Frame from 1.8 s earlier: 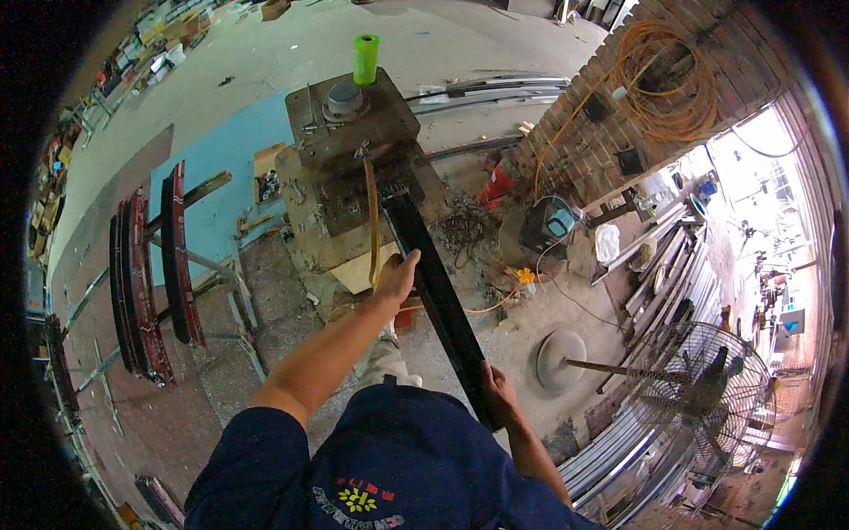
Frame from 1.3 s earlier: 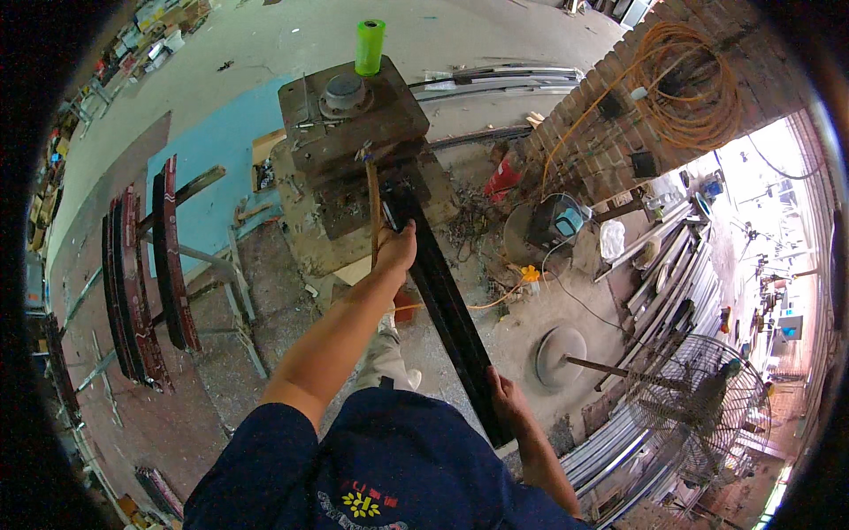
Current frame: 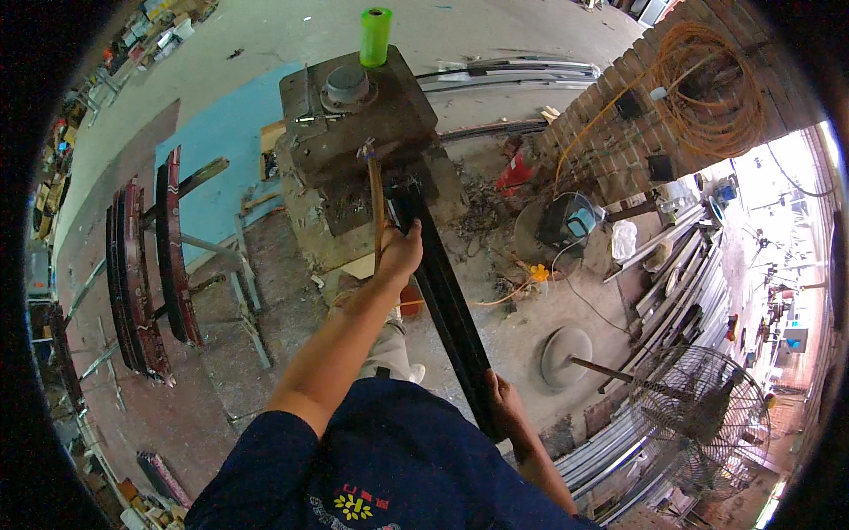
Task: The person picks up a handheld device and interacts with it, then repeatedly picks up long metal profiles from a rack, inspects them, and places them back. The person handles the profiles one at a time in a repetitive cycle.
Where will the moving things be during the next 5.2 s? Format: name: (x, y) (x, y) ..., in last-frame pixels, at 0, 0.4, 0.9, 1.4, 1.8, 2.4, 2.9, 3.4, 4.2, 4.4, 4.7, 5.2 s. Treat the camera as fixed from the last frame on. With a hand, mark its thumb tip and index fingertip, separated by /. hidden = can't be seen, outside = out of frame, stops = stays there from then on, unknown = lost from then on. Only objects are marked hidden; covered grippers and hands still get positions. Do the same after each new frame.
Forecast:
black metal profile with red film: (448, 310) (437, 297) (438, 314) (467, 353) (330, 287) (180, 252) (172, 254) (145, 263) stops
black metal profile with red film: (117, 288) (117, 288) (117, 288) (117, 288) (117, 288) (117, 288) (117, 288) (121, 277) (121, 253) (158, 330) (288, 373) (472, 389)
left hand: (414, 228)/(389, 226) (416, 224)/(395, 219) (408, 223)/(380, 213) (460, 359)/(451, 327) (394, 396)/(384, 363) (187, 244)/(185, 247) (179, 249)/(175, 246) (120, 294)/(119, 298) (88, 280)/(86, 274) (130, 297)/(128, 287) (241, 351)/(245, 348) (421, 386)/(422, 381)
right hand: (490, 374)/(486, 378) (472, 353)/(466, 356) (473, 365)/(470, 373) (500, 404)/(498, 401) (432, 377)/(438, 366) (408, 369)/(416, 374) (395, 366)/(407, 369) (381, 362)/(390, 362) (260, 356)/(254, 338) (204, 381)/(186, 356) (361, 415)/(375, 396) (479, 444)/(478, 442)

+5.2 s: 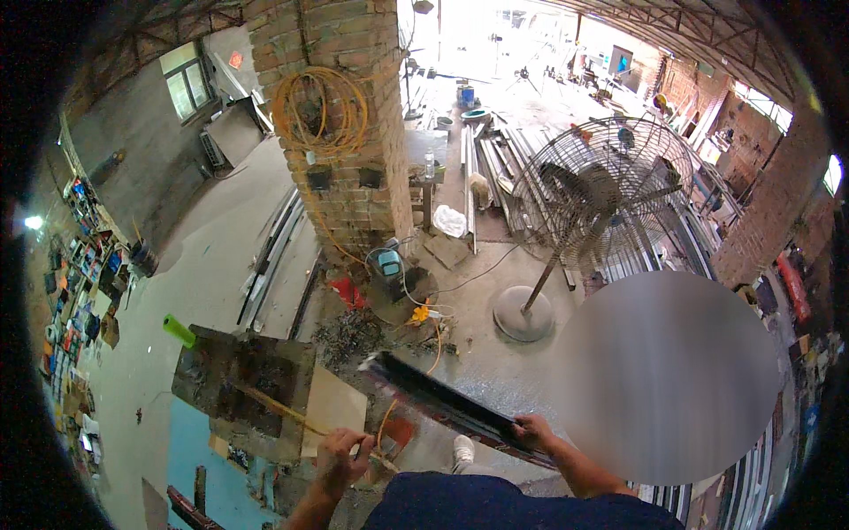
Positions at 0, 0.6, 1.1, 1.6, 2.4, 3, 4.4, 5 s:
black metal profile with red film: (459, 412) (562, 419) (558, 416) (478, 402) (370, 386) (375, 385) (366, 385) (363, 387)
left hand: (369, 442)/(366, 439) (368, 518)/outside (404, 503)/(403, 501) (379, 426)/(380, 427) (294, 372)/(298, 382) (294, 373)/(303, 384) (288, 375)/(295, 385) (289, 372)/(290, 375)
right hand: (511, 426)/(513, 426) (573, 412)/(576, 412) (572, 410)/(574, 407) (520, 397)/(519, 392) (424, 380)/(435, 377) (429, 382)/(438, 379) (430, 385)/(430, 377) (417, 386)/(425, 381)

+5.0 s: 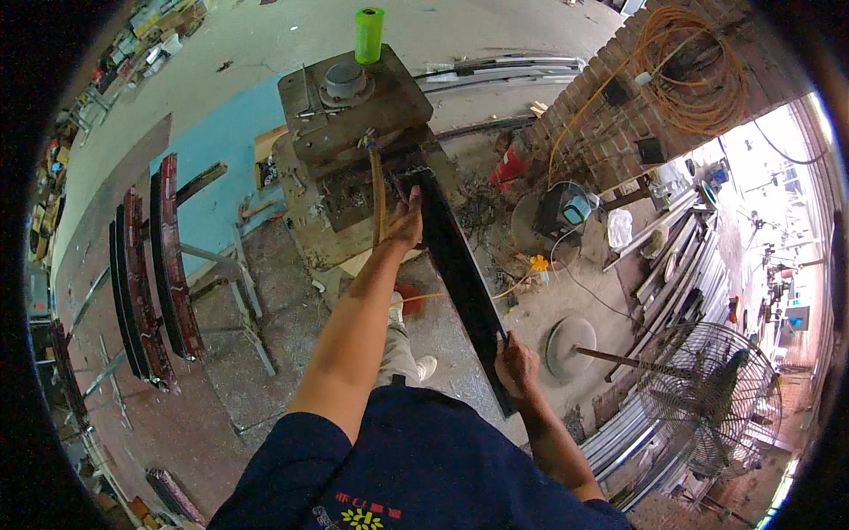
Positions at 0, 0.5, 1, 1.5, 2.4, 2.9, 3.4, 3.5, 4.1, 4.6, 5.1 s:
black metal profile with red film: (462, 282) (480, 305) (504, 444) (488, 460) (590, 365) (649, 359) (649, 442) (647, 444) (593, 378) (492, 318) (451, 308)
left hand: (424, 193)/(414, 188) (457, 248)/(445, 244) (444, 347)/(433, 328) (385, 364)/(374, 352) (387, 369)/(379, 351) (421, 370)/(414, 353) (499, 394)/(499, 378) (536, 393)/(537, 378) (582, 364)/(596, 354) (498, 274)/(477, 285) (428, 229)/(408, 237)
right hand: (499, 340)/(508, 344) (509, 360)/(514, 364) (514, 456)/(516, 457) (491, 477)/(493, 479) (577, 412)/(576, 410) (618, 409)/(609, 408) (639, 440)/(643, 415) (641, 445)/(645, 418) (604, 409)/(599, 390) (531, 392)/(534, 390) (498, 367)/(494, 381)

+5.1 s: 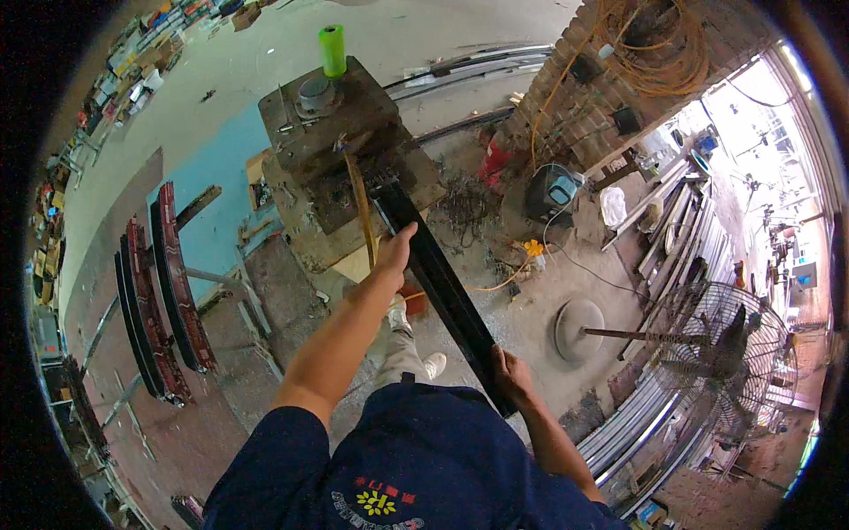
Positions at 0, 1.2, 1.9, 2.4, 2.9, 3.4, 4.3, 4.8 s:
black metal profile with red film: (446, 295) (439, 280) (429, 273) (467, 315) (276, 286) (141, 320) (166, 282) (157, 289)
left hand: (415, 221)/(399, 233) (400, 221)/(393, 222) (398, 213)/(389, 212) (433, 264)/(426, 254) (367, 339)/(354, 319) (169, 280)/(176, 287) (185, 257)/(190, 261) (173, 268)/(186, 275)
right hand: (498, 349)/(497, 364) (505, 348)/(505, 365) (479, 335)/(478, 341) (506, 367)/(503, 369) (414, 332)/(424, 317) (460, 355)/(469, 355) (419, 371)/(435, 374) (435, 384)/(449, 389)

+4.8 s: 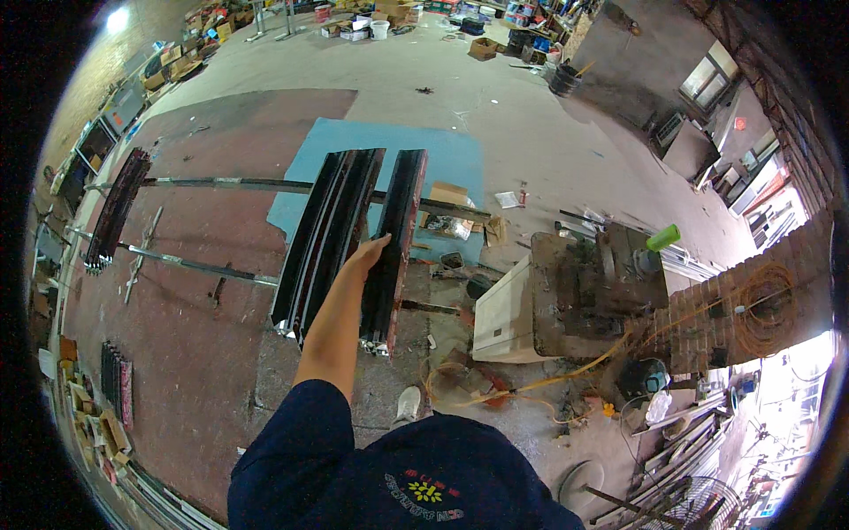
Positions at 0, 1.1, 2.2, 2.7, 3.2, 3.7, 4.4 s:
black metal profile with red film: (304, 241) (299, 210) (554, 428) (556, 473) outside outside (554, 485)
left hand: (382, 233)/(373, 244) (268, 232)/(262, 237) (581, 433)/(592, 431) (616, 458)/(621, 452) (430, 433)/(420, 424) (492, 419)/(481, 409) (569, 422)/(553, 409)
right hand: (520, 469)/(522, 477) (527, 455)/(528, 465) (544, 479)/(547, 472) (537, 519)/(534, 518) outside outside (561, 519)/(560, 520)

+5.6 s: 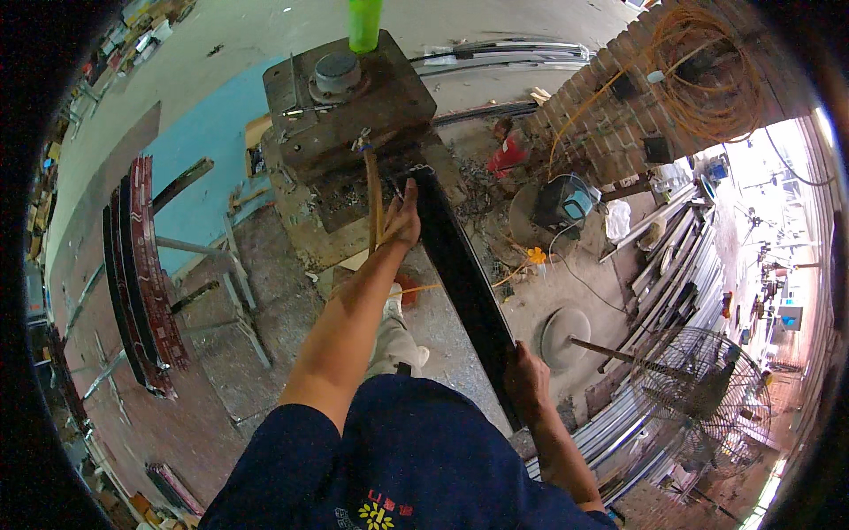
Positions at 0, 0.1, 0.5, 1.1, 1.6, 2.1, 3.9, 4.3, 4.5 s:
black metal profile with red film: (468, 291) (467, 291) (466, 288) (466, 289) (448, 274) (494, 308) (580, 452) (573, 425) (568, 408)
left hand: (413, 181)/(396, 194) (413, 183)/(396, 195) (416, 189)/(402, 195) (415, 191)/(397, 190) (407, 182)/(390, 178) (476, 250)/(479, 236) (578, 468)/(587, 454) (579, 438)/(582, 423) (587, 412)/(591, 396)
right hand: (512, 353)/(514, 351) (511, 354)/(513, 352) (509, 359)/(514, 351) (505, 354)/(510, 349) (481, 332)/(486, 328) (511, 371)/(515, 367) (597, 428)/(574, 426) (590, 394)/(571, 387) (586, 370)/(569, 364)

